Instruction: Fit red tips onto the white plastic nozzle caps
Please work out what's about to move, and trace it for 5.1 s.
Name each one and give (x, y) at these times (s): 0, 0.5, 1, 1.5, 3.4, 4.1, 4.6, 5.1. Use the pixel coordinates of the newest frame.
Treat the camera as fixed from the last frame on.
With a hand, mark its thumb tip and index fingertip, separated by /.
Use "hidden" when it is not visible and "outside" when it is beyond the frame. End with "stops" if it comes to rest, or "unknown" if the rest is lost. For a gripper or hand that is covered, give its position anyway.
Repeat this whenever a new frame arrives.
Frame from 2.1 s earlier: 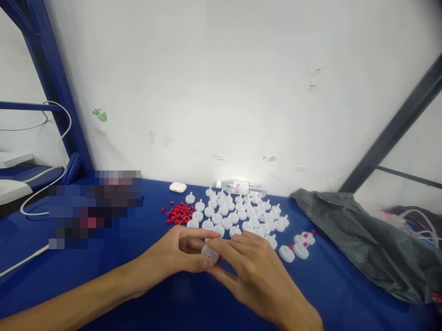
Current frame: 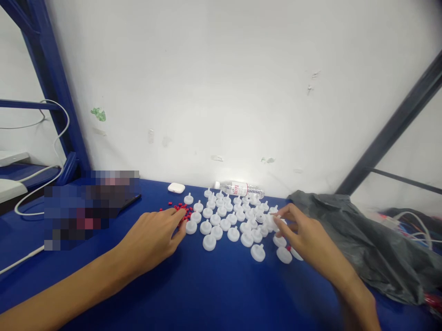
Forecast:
white plastic nozzle cap: (272, 222) (230, 246) (219, 251) (221, 249) (289, 224) (286, 236) stops
white plastic nozzle cap: hidden hidden hidden hidden hidden hidden (279, 225) (270, 221)
left hand: (181, 222)/(178, 231) (206, 239)/(199, 252) (214, 245)/(219, 247) (215, 252)/(215, 255) unknown
right hand: (274, 218)/(275, 223) (225, 247)/(223, 250) (214, 253)/(212, 255) (215, 248)/(213, 251) (293, 220)/(289, 224) (291, 231)/(288, 237) (284, 219)/(277, 224) (268, 219)/(265, 219)

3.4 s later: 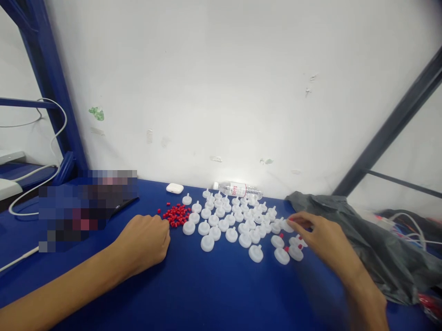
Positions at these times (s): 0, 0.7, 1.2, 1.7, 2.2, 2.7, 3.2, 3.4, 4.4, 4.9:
white plastic nozzle cap: (287, 225) (284, 237) stops
white plastic nozzle cap: hidden hidden (277, 226) (269, 222) (218, 252) (212, 249) (260, 209) hidden hidden (287, 224)
small red tip: hidden hidden hidden hidden hidden (201, 246) (250, 205) hidden hidden (291, 218)
white plastic nozzle cap: hidden hidden hidden hidden hidden hidden hidden hidden (276, 225) (230, 214)
right hand: (291, 221)/(287, 225) (289, 232)/(286, 238) (282, 220)/(275, 225) (266, 220)/(263, 220) (219, 264)/(212, 243) (219, 260)/(207, 245) (255, 209)/(246, 209) (279, 193)/(271, 195) (274, 220)/(278, 224) (222, 215)/(227, 209)

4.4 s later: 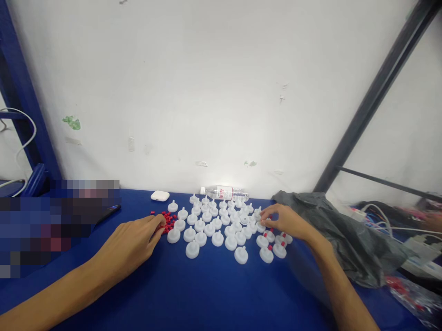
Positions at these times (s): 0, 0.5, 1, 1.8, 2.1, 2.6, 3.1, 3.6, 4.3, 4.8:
white plastic nozzle cap: (261, 225) (211, 218) (191, 243) (187, 237) (190, 241) (188, 234) (258, 196) (262, 227) stops
small red tip: hidden (180, 223) (178, 228) (176, 236) (175, 237) (180, 231) (261, 191) hidden hidden (261, 222)
white plastic nozzle cap: (241, 255) (241, 255) (241, 255) (241, 255) (241, 255) (241, 255) (241, 255) (241, 255) (239, 256) (207, 261)
left hand: (159, 227)/(158, 234) (171, 231)/(184, 226) (178, 244)/(192, 239) (177, 235)/(184, 233) (173, 234)/(178, 248) (174, 234)/(183, 238) (159, 232)/(161, 235) (160, 230)/(160, 237) (170, 230)/(176, 231) (177, 238)/(188, 243)
right hand: (259, 221)/(263, 224) (204, 221)/(210, 214) (176, 255)/(184, 237) (182, 242)/(177, 233) (180, 245)/(185, 239) (189, 235)/(180, 229) (254, 193)/(256, 195) (260, 226)/(263, 225) (245, 265)/(240, 257) (197, 263)/(207, 260)

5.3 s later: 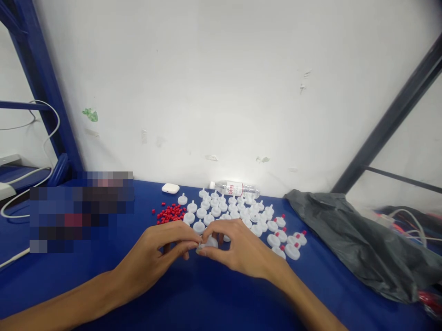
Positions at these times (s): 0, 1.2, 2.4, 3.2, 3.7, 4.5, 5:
white plastic nozzle cap: (209, 245) hidden hidden hidden (284, 219) stops
small red tip: (198, 244) hidden hidden hidden (288, 214) stops
white plastic nozzle cap: hidden hidden hidden (267, 200) (212, 232) (201, 245) (239, 205)
small red tip: hidden hidden hidden hidden (189, 230) (190, 245) (230, 199)
left hand: (198, 240)/(201, 249) (198, 270)/(201, 263) (171, 222)/(172, 227) (173, 222)/(174, 226) (188, 231)/(195, 228) (189, 241)/(191, 253) (179, 221)/(185, 222)
right hand: (196, 252)/(199, 251) (191, 256)/(181, 259) (277, 199)/(274, 208) (261, 197)/(260, 197) (208, 237)/(213, 234) (197, 258)/(200, 263) (240, 210)/(225, 208)

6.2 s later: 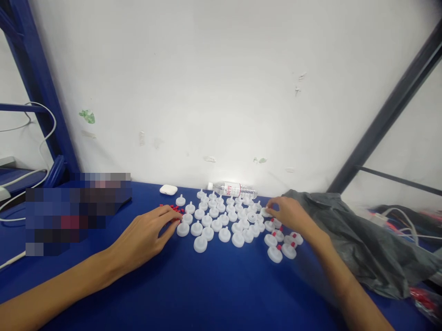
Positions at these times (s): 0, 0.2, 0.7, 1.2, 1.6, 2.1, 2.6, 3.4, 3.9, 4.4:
white plastic nozzle cap: (265, 211) (265, 199) (209, 245) (206, 247) (201, 242) (200, 244) hidden hidden hidden hidden
small red tip: hidden (180, 217) (184, 224) (188, 232) (193, 239) (191, 242) hidden hidden hidden hidden
left hand: (178, 220)/(182, 222) (180, 219)/(181, 222) (191, 242)/(197, 246) (194, 247)/(199, 249) (192, 240)/(198, 239) (186, 240)/(197, 250) (174, 219)/(178, 220) (174, 224)/(175, 229) (175, 219)/(177, 223) (181, 220)/(184, 222)
right hand: (268, 208)/(268, 211) (264, 197)/(261, 198) (194, 263)/(209, 250) (193, 265)/(207, 254) (197, 254)/(203, 251) (197, 254)/(196, 258) (261, 192)/(252, 189) (267, 211)/(263, 212) (258, 209)/(258, 211) (250, 200)/(250, 201)

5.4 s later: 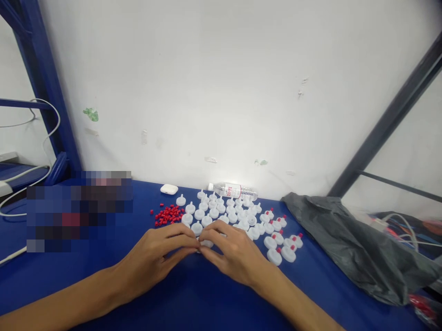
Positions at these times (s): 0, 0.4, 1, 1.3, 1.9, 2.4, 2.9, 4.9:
white plastic nozzle cap: (206, 242) (203, 236) (199, 244) (198, 244) (236, 207) (262, 214) hidden hidden
small red tip: hidden (194, 237) (190, 242) (189, 245) (228, 202) hidden hidden hidden
white plastic nozzle cap: hidden hidden hidden hidden hidden hidden (257, 212) (197, 250)
left hand: (195, 247)/(203, 249) (192, 236)/(196, 240) (188, 241)/(192, 251) (188, 239)/(188, 257) (176, 218)/(182, 219) (170, 221)/(168, 227) (170, 223)/(172, 226) (196, 243)/(191, 253)
right hand: (199, 243)/(199, 241) (203, 240)/(194, 233) (197, 256)/(195, 249) (195, 257)/(193, 253) (233, 208)/(226, 205) (261, 210)/(260, 210) (258, 213)/(256, 213) (208, 245)/(191, 251)

